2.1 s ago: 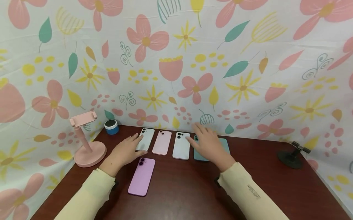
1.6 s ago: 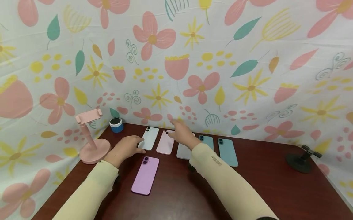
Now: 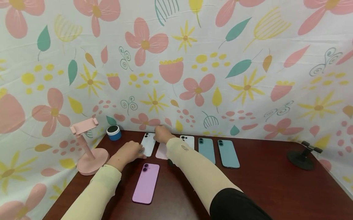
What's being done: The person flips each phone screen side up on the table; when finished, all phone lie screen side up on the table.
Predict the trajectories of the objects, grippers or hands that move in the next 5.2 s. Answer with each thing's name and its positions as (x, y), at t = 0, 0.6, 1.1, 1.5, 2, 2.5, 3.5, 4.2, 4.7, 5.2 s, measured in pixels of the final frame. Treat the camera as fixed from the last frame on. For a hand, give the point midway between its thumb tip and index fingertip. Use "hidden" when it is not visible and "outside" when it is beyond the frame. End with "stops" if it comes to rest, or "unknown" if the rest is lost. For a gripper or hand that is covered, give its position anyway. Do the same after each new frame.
left hand: (150, 155) (149, 154) (149, 154) (149, 153) (148, 152) (148, 153) (150, 150) (152, 145) (149, 144) (145, 144)
right hand: (162, 137) (160, 136) (161, 136) (159, 133) (158, 130) (163, 132) (160, 129) (159, 128) (157, 128) (154, 127)

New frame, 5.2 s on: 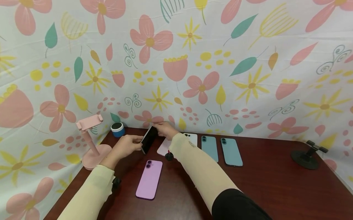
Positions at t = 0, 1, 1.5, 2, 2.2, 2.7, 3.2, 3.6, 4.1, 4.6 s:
left hand: (149, 141) (147, 143) (147, 146) (147, 148) (147, 150) (149, 145) (162, 146) (168, 148) (170, 150) (170, 151)
right hand: (157, 125) (159, 128) (159, 132) (161, 133) (161, 134) (163, 128) (177, 126) (182, 131) (181, 133) (180, 135)

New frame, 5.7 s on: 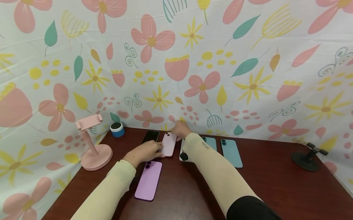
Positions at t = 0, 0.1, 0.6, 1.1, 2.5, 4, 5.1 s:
left hand: (167, 155) (167, 156) (169, 151) (170, 152) (175, 142) (169, 142) (170, 149)

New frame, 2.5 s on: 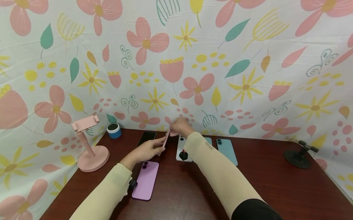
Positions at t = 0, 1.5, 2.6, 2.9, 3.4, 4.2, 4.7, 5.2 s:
left hand: (172, 142) (166, 142) (166, 149) (167, 150) (167, 150) (174, 146) (186, 152) (189, 154)
right hand: (176, 128) (172, 127) (174, 134) (174, 136) (178, 136) (181, 128) (190, 128) (192, 133)

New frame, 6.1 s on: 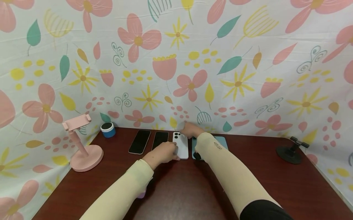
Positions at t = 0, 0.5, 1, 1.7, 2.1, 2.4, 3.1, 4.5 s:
left hand: (183, 158) (183, 156) (183, 156) (182, 157) (185, 158) (187, 155) (187, 152) (181, 143)
right hand: (188, 133) (190, 133) (189, 127) (190, 126) (190, 127) (191, 129) (192, 126) (187, 125)

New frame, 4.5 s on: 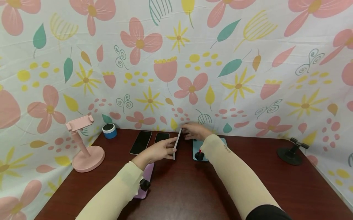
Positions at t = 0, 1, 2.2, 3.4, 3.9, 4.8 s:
left hand: (182, 143) (179, 144) (176, 146) (181, 152) (181, 153) (198, 148)
right hand: (188, 126) (187, 126) (184, 134) (189, 137) (188, 138) (199, 127)

